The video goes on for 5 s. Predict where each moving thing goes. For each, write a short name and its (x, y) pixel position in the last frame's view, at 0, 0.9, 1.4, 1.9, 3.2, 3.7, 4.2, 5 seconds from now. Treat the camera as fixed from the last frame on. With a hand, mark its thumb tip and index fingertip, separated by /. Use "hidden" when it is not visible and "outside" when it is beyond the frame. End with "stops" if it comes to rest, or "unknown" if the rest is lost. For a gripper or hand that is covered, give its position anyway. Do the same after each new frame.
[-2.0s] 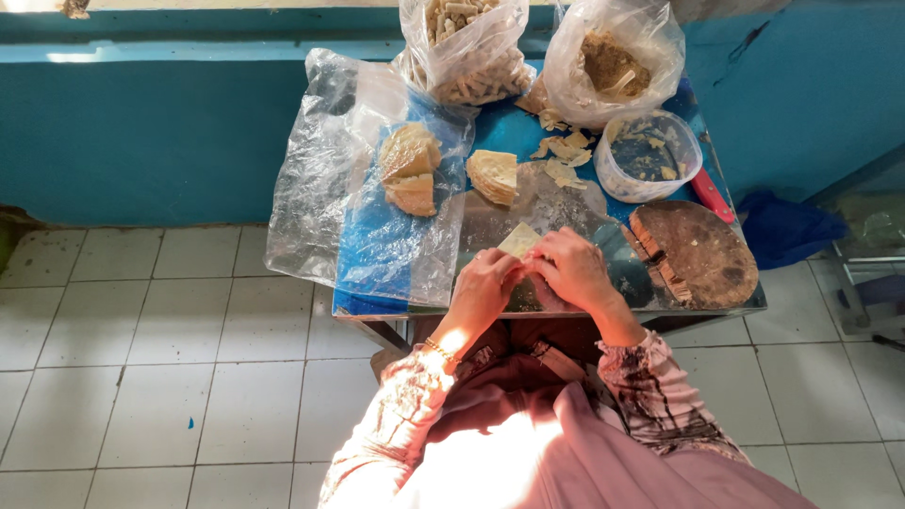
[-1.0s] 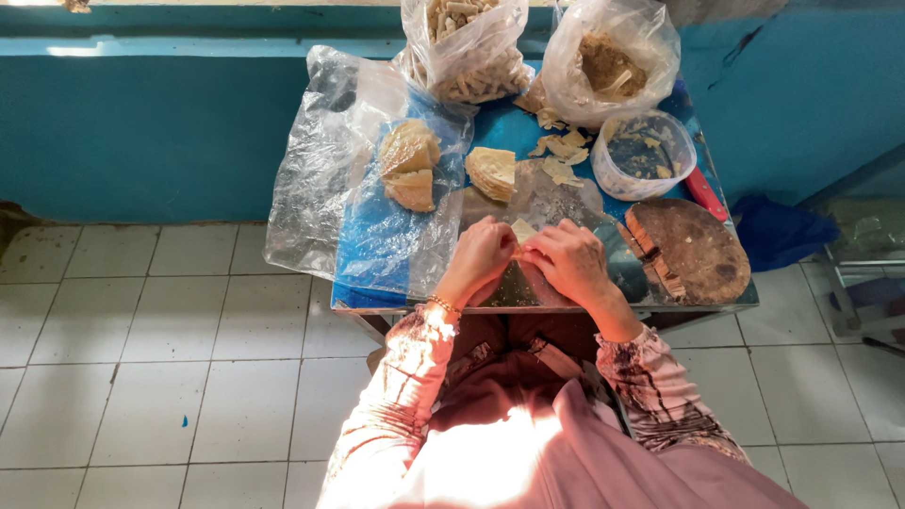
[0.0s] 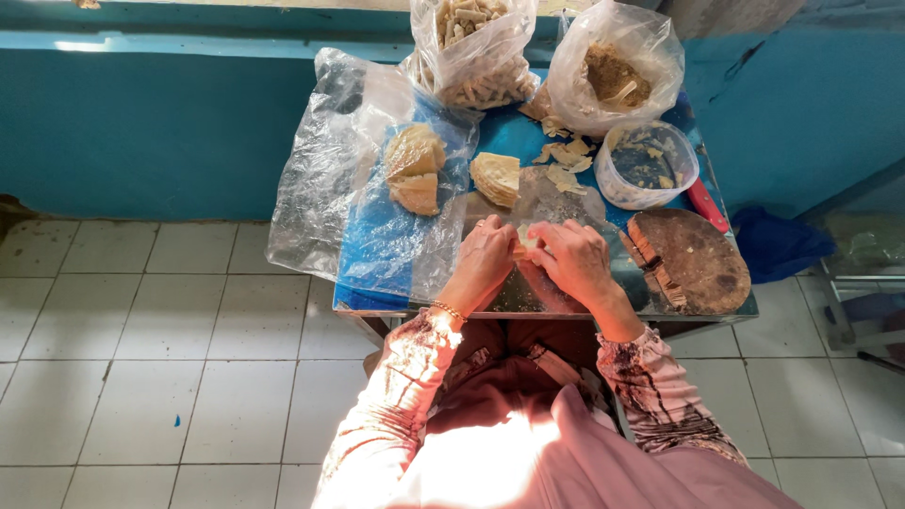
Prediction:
thin pale pastry wrapper: (525, 243) (543, 203) hidden hidden hidden hidden hidden hidden
thin pale pastry wrapper: hidden (534, 251) (531, 253) (539, 253) (518, 266) stops
small white plastic spoon: (626, 91) (626, 91) hidden hidden (535, 261) (551, 235) (575, 185) (621, 93)
left hand: (513, 245)/(513, 244) (516, 253)/(512, 242) (509, 260)/(500, 255) (530, 248)/(530, 232) (504, 287)/(517, 262) (502, 290)/(511, 263) (506, 291)/(506, 267) (495, 289)/(500, 266)
right hand: (532, 250)/(535, 239) (544, 202)/(552, 195) (548, 7)/outside (629, 115)/(630, 109) (552, 261)/(547, 253) (578, 234)/(572, 230) (655, 64)/(656, 63) (615, 200)/(627, 186)

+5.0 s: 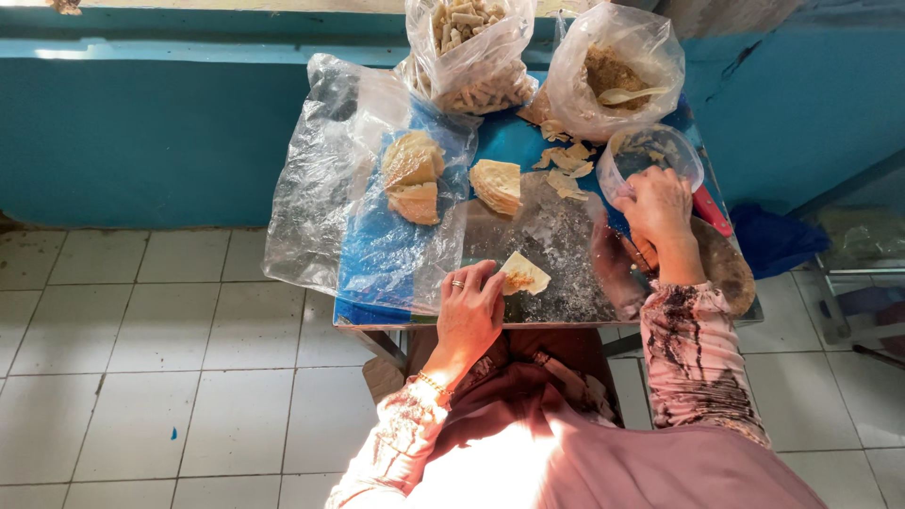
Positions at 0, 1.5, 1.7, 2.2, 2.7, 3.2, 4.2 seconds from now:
left hand: (498, 297)/(502, 273) (494, 290)/(497, 276) (494, 290)/(497, 276) (499, 280)/(489, 278) (509, 282)/(502, 267) (508, 278)/(510, 269) (510, 258)/(506, 255)
right hand: (614, 202)/(626, 187) (526, 244)/(525, 250) (532, 233)/(527, 232) (545, 276)/(551, 264) (532, 277)/(541, 266) (523, 284)/(524, 273) (522, 265)/(527, 259)

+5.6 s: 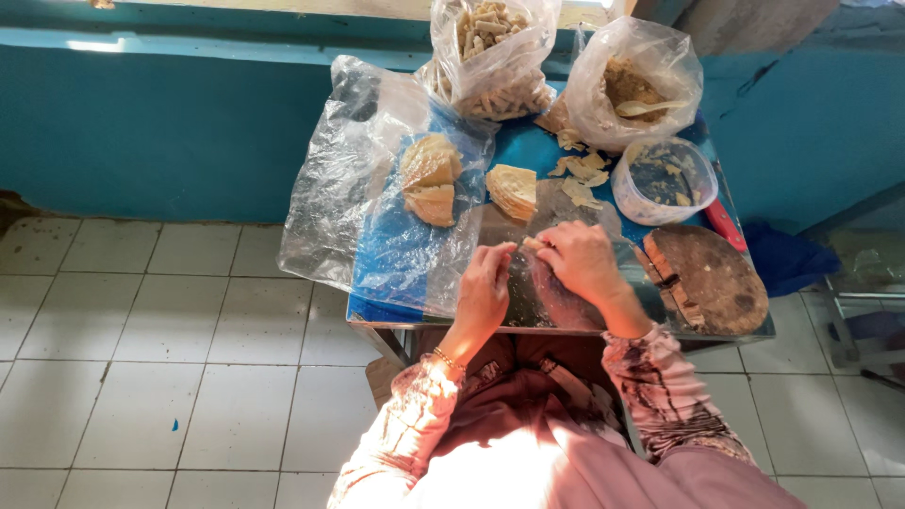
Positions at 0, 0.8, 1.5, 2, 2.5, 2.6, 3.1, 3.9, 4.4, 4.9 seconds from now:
thin pale pastry wrapper: hidden hidden (555, 192) (571, 238) (540, 242) stops
thin pale pastry wrapper: hidden hidden hidden hidden hidden hidden (533, 268) (535, 264) (543, 262) (550, 260)
thin pale pastry wrapper: hidden hidden hidden (506, 252) (507, 262) (517, 264) (536, 283) (494, 275) (539, 275) (545, 276)
left hand: (506, 262)/(512, 246) (522, 278)/(527, 259) (531, 202)/(536, 195) (498, 251)/(504, 249) (503, 262)/(502, 257) (514, 262)/(512, 257) (523, 276)/(530, 271) (487, 279)/(480, 272) (530, 287)/(523, 272) (531, 282)/(522, 282)
right hand: (534, 246)/(540, 233) (515, 192)/(525, 177) (560, 187)/(560, 182) (574, 228)/(574, 221) (558, 256)/(551, 244) (552, 254)/(551, 241) (551, 277)/(543, 268) (543, 279)/(538, 264) (561, 269)/(552, 262) (548, 262)/(548, 251)

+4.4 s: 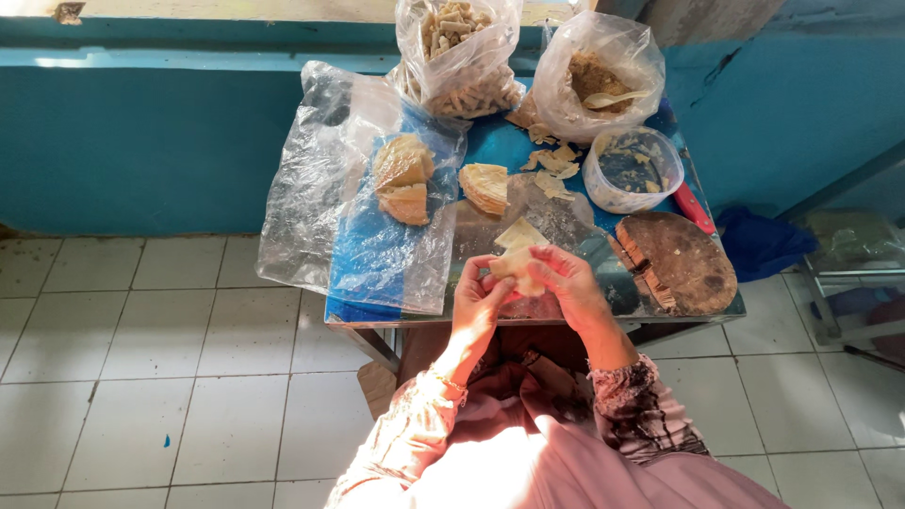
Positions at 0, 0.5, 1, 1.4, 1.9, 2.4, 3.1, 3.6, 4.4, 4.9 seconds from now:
left hand: (509, 281)/(501, 267) (510, 276)/(502, 276) (504, 278)/(507, 271) (512, 257)/(520, 245) (607, 187)/(594, 163) (606, 172)/(588, 147) (505, 279)/(509, 268) (506, 280)/(509, 268) (506, 280)/(510, 268) (503, 287)/(509, 272)
right hand: (539, 262)/(531, 255) (526, 255)/(526, 245) (621, 178)/(614, 172) (618, 155)/(609, 147) (595, 157)/(589, 149) (613, 150)/(605, 141) (562, 250)/(537, 238) (551, 267)/(519, 246) (565, 243)/(536, 225) (627, 94)/(629, 91)

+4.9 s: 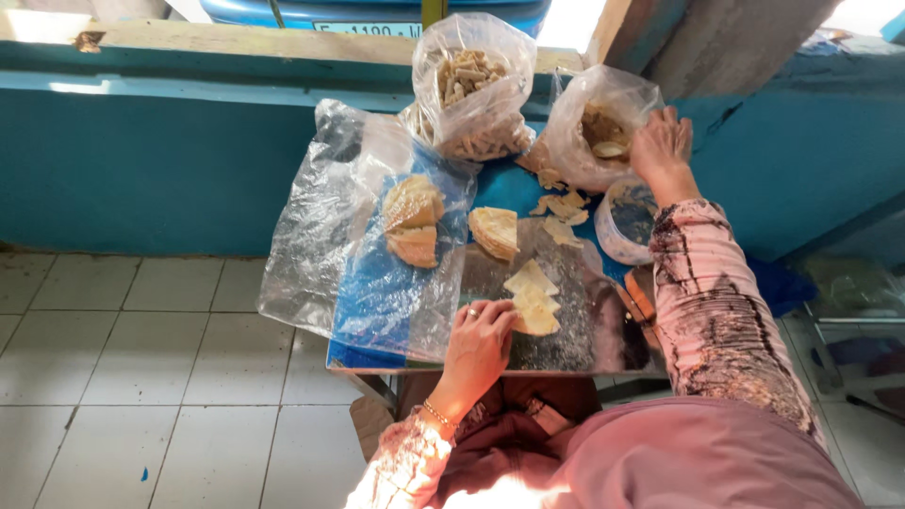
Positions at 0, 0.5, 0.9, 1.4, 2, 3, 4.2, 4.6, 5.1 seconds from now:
small white plastic spoon: (612, 148) (616, 144) (611, 175) (624, 149) (628, 145) (547, 313) (615, 141) (608, 150) (608, 150)
right hand: (633, 141)/(635, 138) (641, 141)/(636, 139) (634, 180)/(628, 183) (646, 160)/(639, 164) (650, 144)/(651, 146) (566, 314)/(562, 303) (627, 134)/(630, 122) (549, 329)/(561, 315) (546, 320)/(555, 315)

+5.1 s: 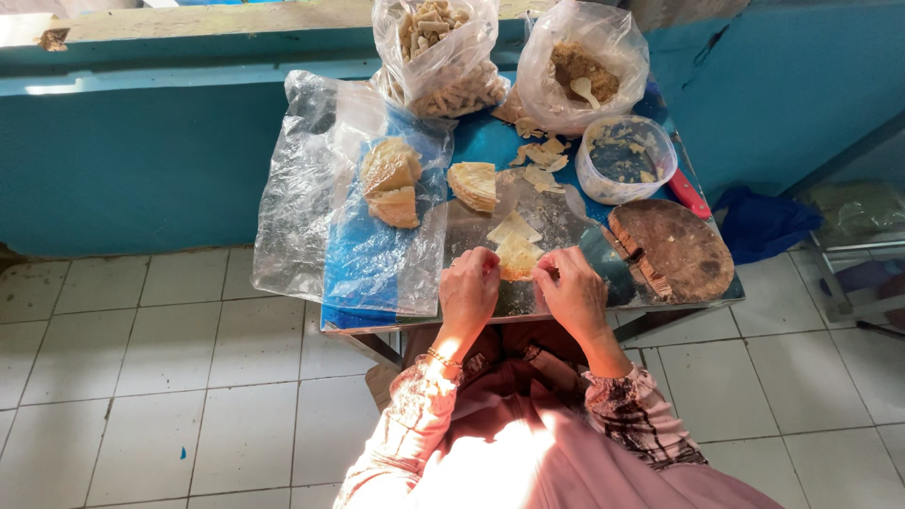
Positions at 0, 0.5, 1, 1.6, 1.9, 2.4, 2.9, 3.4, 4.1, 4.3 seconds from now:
thin pale pastry wrapper: (518, 264) (522, 262) (524, 269) (516, 271) (514, 268) (519, 268) (518, 286) stops
left hand: (497, 268)/(493, 261) (505, 271)/(504, 263) (513, 277)/(517, 265) (503, 269)/(508, 261) (507, 272)/(510, 264) (513, 271)/(512, 273) (507, 282)/(504, 275) (511, 290)/(511, 287) (513, 300)/(515, 289) (513, 288)/(513, 284)
right hand: (535, 270)/(545, 264) (534, 268)/(544, 258) (526, 282)/(531, 264) (520, 284)/(527, 269) (523, 280)/(522, 269) (522, 276)/(528, 271) (526, 287)/(522, 281) (521, 283)/(527, 276) (523, 288)/(528, 282) (521, 295)/(527, 284)

